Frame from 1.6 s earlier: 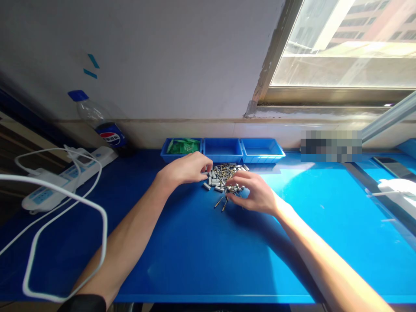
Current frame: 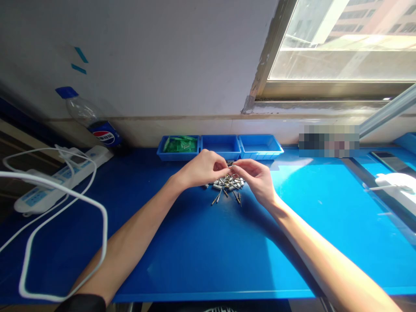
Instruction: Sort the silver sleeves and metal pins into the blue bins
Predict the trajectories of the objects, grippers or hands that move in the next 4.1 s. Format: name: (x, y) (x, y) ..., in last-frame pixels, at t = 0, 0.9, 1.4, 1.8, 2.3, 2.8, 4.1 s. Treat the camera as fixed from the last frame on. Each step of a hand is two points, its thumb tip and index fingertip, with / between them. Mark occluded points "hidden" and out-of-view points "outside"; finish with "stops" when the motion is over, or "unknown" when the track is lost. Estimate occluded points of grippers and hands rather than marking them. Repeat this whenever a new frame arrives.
thin metal pin: (215, 199) (218, 195) (224, 180) (230, 165) (233, 166) hidden hidden
thin metal pin: hidden hidden hidden (216, 193) (216, 193) hidden (227, 166)
left hand: (230, 172)/(228, 177) (216, 202)/(218, 193) (206, 189)/(216, 188) (228, 170)/(226, 168) (237, 171)/(228, 171) (212, 192)/(214, 193) (223, 170)/(223, 170)
right hand: (233, 167)/(233, 167) (248, 157)/(251, 147) (244, 160)/(242, 158) (236, 167)/(236, 166) (236, 167)/(236, 164) (245, 159)/(251, 149) (243, 161)/(241, 162)

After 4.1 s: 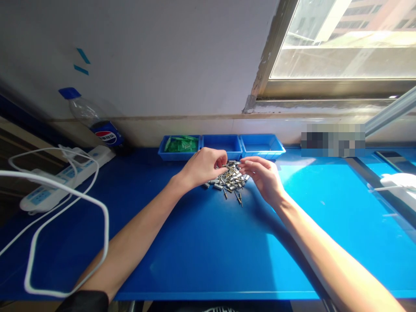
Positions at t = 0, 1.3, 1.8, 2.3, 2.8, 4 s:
left hand: (224, 170)/(224, 170) (231, 171)/(233, 171) (229, 169)/(229, 167) (226, 187)/(228, 193) (231, 186)/(229, 192) (235, 190)/(241, 200)
right hand: (244, 161)/(242, 162) (246, 161)/(243, 159) (237, 168)/(236, 168) (252, 157)/(254, 145) (249, 160)/(249, 152) (246, 161)/(247, 149)

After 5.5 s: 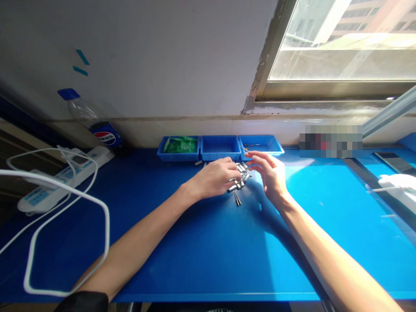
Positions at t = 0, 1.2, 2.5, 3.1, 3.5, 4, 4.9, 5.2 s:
thin metal pin: hidden hidden hidden (236, 165) (250, 145) hidden hidden hidden
left hand: (236, 182)/(239, 184) (232, 173)/(233, 173) (237, 189)/(235, 192) (230, 169)/(232, 168) (222, 181)/(224, 183) (223, 178)/(226, 181) (227, 169)/(231, 166) (226, 169)/(230, 165)
right hand: (251, 156)/(249, 155) (243, 163)/(242, 163) (253, 156)/(252, 150) (240, 165)/(238, 163) (252, 156)/(253, 146) (248, 159)/(248, 153) (238, 165)/(239, 163) (240, 163)/(241, 164)

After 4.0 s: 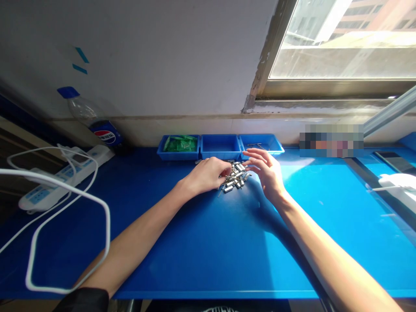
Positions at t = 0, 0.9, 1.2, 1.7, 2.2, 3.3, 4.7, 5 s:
thin metal pin: hidden (236, 163) (239, 162) (244, 158) hidden hidden hidden hidden
left hand: (223, 177)/(227, 180) (227, 168)/(231, 165) (226, 167)/(231, 164) (226, 167)/(231, 161) (231, 161)/(225, 152) (221, 187)/(228, 184) (230, 169)/(237, 161) (230, 170)/(232, 163)
right hand: (248, 158)/(248, 152) (238, 164)/(239, 162) (240, 162)/(242, 163) (245, 158)/(247, 155) (240, 161)/(238, 156) (250, 156)/(252, 151) (240, 164)/(240, 163) (234, 171)/(232, 168)

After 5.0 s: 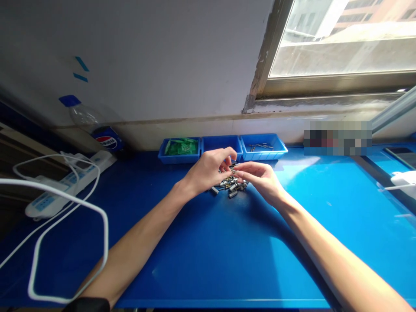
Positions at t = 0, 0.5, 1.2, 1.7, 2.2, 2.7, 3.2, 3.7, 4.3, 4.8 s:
thin metal pin: hidden hidden hidden (225, 193) (225, 193) (228, 183) (232, 174) (236, 164) (250, 147) hidden
left hand: (231, 172)/(232, 165) (238, 188)/(237, 191) (237, 186)/(235, 188) (241, 169)/(238, 163) (243, 171)/(231, 156) (224, 192)/(227, 187) (229, 173)/(239, 166) (238, 169)/(232, 167) (218, 183)/(224, 185) (225, 183)/(234, 182)
right hand: (235, 173)/(233, 170) (255, 155)/(257, 146) (251, 158)/(250, 154) (246, 163)/(244, 163) (239, 169)/(238, 167) (250, 159)/(258, 149) (244, 163)/(247, 159) (240, 168)/(240, 164) (257, 153)/(255, 150) (257, 154)/(256, 150)

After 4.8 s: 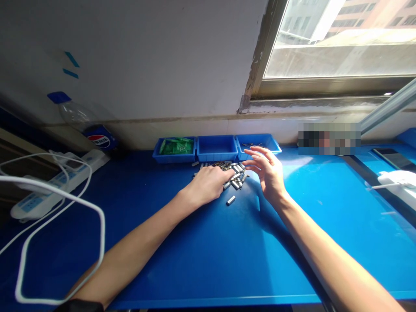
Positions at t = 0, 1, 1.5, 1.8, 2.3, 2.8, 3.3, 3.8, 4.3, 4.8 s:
left hand: (220, 183)/(229, 182) (233, 170)/(229, 168) (223, 180)/(227, 177) (222, 180)/(227, 180) (224, 177)/(231, 178) (225, 170)/(228, 167) (234, 169)/(229, 166) (224, 178)/(227, 176) (223, 166)/(224, 167) (229, 160)/(228, 158)
right hand: (251, 154)/(251, 150) (238, 163)/(236, 166) (246, 159)/(250, 144) (245, 160)/(247, 146) (245, 160)/(246, 149) (244, 160)/(244, 153) (238, 163)/(238, 160) (245, 159)/(250, 146) (243, 162)/(244, 155) (238, 166)/(237, 163)

